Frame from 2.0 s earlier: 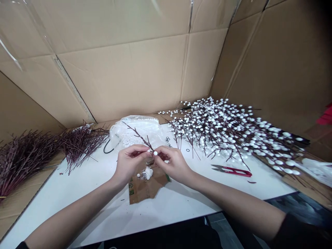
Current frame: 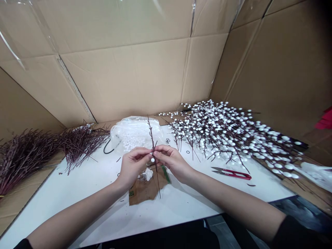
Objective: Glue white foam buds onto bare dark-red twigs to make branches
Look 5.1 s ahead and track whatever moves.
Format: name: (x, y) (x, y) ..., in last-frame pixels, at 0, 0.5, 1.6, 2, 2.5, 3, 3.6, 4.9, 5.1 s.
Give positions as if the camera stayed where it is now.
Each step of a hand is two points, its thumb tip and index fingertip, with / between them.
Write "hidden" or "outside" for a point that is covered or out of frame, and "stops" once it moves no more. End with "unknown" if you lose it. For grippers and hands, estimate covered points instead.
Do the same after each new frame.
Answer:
dark-red twig: (155, 156) (159, 153) (160, 149) (160, 151) (160, 150) (159, 154) stops
white foam bud: hidden hidden hidden (139, 145) (148, 152) stops
left hand: (152, 155)/(152, 152) (136, 144)/(139, 143) (130, 143)/(137, 141) (139, 146)/(139, 142) (149, 152)/(149, 153) (151, 154)/(151, 154) (151, 153)/(150, 154) stops
right hand: (154, 153)/(153, 152) (158, 150)/(159, 151) (157, 148)/(159, 152) (157, 150)/(159, 154) (156, 152)/(159, 158) (153, 157)/(158, 162) (154, 155)/(159, 161) (153, 153)/(160, 158) (151, 155)/(157, 163)

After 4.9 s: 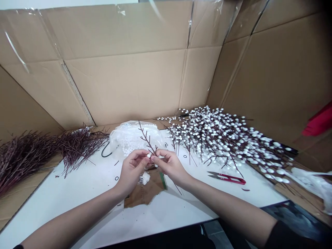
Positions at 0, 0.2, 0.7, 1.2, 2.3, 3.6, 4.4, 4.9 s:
dark-red twig: (156, 156) (154, 157) (150, 163) (150, 164) (152, 159) (159, 155) stops
white foam bud: (148, 156) (148, 157) hidden hidden hidden (163, 150) (166, 151) (165, 155)
left hand: (148, 157)/(148, 154) (149, 157)/(149, 155) (145, 155)/(148, 160) (148, 159)/(151, 160) (148, 158)/(151, 162) (134, 153)/(134, 153) (149, 157)/(149, 157) (150, 159)/(149, 160)
right hand: (151, 156)/(158, 162) (149, 159)/(155, 166) (152, 157)/(150, 155) (150, 164)/(147, 156) (151, 155)/(151, 159) (155, 152)/(157, 159) (156, 154)/(157, 160) (153, 158)/(158, 163)

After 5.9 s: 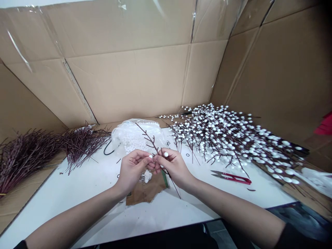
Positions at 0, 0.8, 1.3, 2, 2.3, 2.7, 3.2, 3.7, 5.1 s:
white foam bud: (150, 156) (151, 157) (152, 157) (152, 159) (153, 159) (155, 156) (155, 159) (156, 158) (155, 165)
left hand: (152, 157)/(150, 157) (153, 157)/(151, 158) (154, 158)/(152, 159) (153, 159)/(152, 160) (154, 160)/(153, 162) (145, 150)/(145, 151) (132, 150)/(133, 152) (131, 151)/(133, 152) (153, 159)/(152, 160)
right hand: (154, 157)/(161, 164) (153, 156)/(161, 164) (155, 157)/(162, 165) (155, 160)/(163, 168) (155, 160)/(163, 169) (158, 155)/(162, 162) (157, 157)/(162, 163) (158, 157)/(163, 163) (157, 163)/(162, 168)

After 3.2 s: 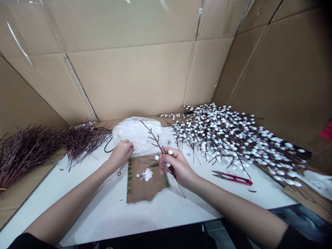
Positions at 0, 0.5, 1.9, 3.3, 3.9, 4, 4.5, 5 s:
dark-red twig: (164, 155) (164, 154) (163, 157) (161, 159) (160, 160) (159, 160) (161, 158) (158, 155)
white foam bud: (170, 152) (171, 152) (170, 156) (168, 158) (166, 158) (167, 158) (167, 155) (164, 153)
white foam bud: (157, 158) (158, 156) (157, 164) (155, 168) (154, 168) (154, 168) (155, 164) (160, 163)
white foam bud: hidden hidden (153, 158) (153, 162) (153, 162) (153, 162) (154, 160) (151, 151)
left hand: (133, 148)/(134, 150) (132, 149)/(133, 150) (155, 157)/(154, 158) (154, 163)/(153, 161) (156, 164)/(153, 164) (156, 164)/(154, 164) (156, 160)/(155, 159) (153, 154)/(153, 154)
right hand: (159, 156)/(164, 162) (160, 156)/(165, 162) (158, 162)/(164, 167) (156, 164)/(163, 168) (155, 165)/(163, 169) (155, 165)/(162, 169) (155, 161)/(163, 166) (157, 156)/(156, 163)

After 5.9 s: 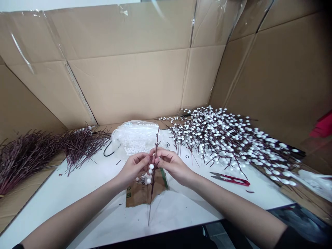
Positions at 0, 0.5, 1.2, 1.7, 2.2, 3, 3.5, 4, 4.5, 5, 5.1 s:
dark-red twig: (155, 165) (165, 166) (168, 166) (168, 166) (165, 166) (163, 169) stops
white foam bud: (151, 167) (157, 165) (160, 167) (160, 167) (158, 168) (156, 171) stops
left hand: (151, 156)/(154, 161) (134, 153)/(137, 155) (132, 154)/(136, 155) (134, 149)/(138, 148) (151, 158)/(150, 157) (152, 159)/(152, 160) stops

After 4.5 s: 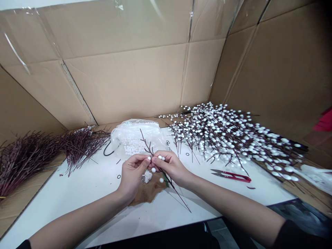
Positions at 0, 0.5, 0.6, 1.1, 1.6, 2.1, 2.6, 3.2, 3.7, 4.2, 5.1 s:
dark-red twig: (160, 167) (160, 167) (160, 167) (160, 167) (163, 164) (164, 161) (164, 161) (163, 161) (161, 164) (155, 166) (159, 167)
white foam bud: (153, 169) (153, 170) (153, 170) (153, 171) (155, 161) (157, 160) (156, 159) (155, 160) (153, 161) hidden hidden
white foam bud: hidden hidden hidden hidden hidden hidden hidden (136, 152) (149, 157) stops
left hand: (150, 158)/(150, 158) (151, 159)/(151, 160) (151, 159)/(151, 160) (152, 159)/(152, 162) (135, 150)/(136, 152) (135, 151)/(134, 153) (134, 152)/(133, 154) (138, 151)/(143, 149) (151, 157)/(154, 158) (147, 155)/(151, 153) (148, 157)/(152, 155)
right hand: (152, 159)/(152, 166) (151, 159)/(153, 167) (151, 160)/(153, 167) (151, 160)/(153, 168) (156, 149)/(159, 154) (157, 149)/(158, 150) (157, 151)/(158, 149) (156, 151)/(157, 150) (154, 154)/(155, 152) (157, 149)/(153, 151) (156, 153)/(158, 154)

